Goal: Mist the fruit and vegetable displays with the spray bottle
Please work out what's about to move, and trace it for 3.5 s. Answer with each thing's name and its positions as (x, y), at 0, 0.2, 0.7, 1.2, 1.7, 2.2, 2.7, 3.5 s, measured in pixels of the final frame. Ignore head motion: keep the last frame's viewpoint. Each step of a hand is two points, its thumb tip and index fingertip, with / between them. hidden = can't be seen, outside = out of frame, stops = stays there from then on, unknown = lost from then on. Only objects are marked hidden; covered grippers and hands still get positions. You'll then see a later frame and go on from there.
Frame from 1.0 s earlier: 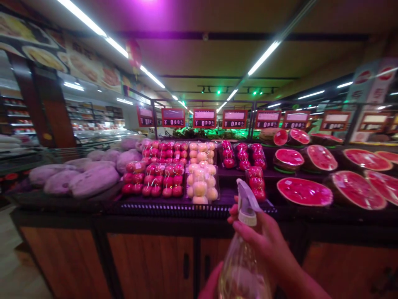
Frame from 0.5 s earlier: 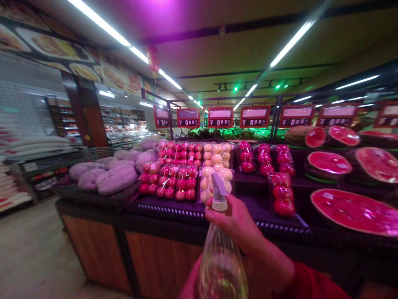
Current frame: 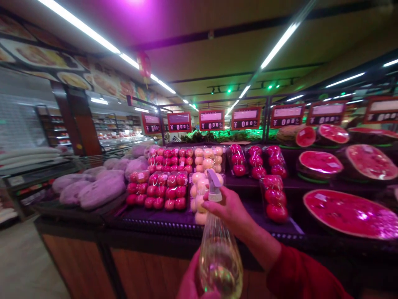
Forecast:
clear spray bottle with yellowish liquid: (219, 243) (248, 237) (320, 240) (319, 242) (259, 246) (159, 243) (103, 238) (98, 204)
left hand: (218, 295)/(212, 246) (248, 287)/(234, 236) outside/(305, 242) unknown
right hand: (202, 203)/(205, 197) (236, 193)/(237, 188) (307, 197)/(303, 194) (308, 209)/(302, 206) (247, 212)/(245, 200) (151, 208)/(159, 204) (90, 207)/(103, 203) (91, 183)/(100, 181)

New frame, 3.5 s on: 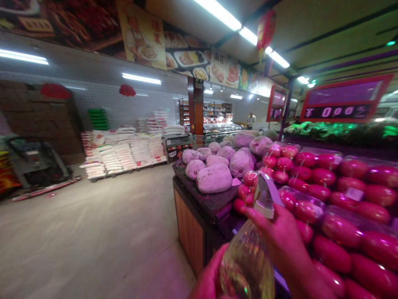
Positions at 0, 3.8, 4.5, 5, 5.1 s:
clear spray bottle with yellowish liquid: (251, 253) (162, 142) (165, 142) stops
left hand: outside/(236, 244) (157, 125)/(155, 125) (168, 144)/(168, 148) (168, 148)/(174, 150) (165, 147)/(172, 148)
right hand: (244, 204)/(246, 199) (165, 137)/(169, 137) (167, 134)/(169, 135) (169, 136)/(171, 137) (169, 136)/(171, 138)

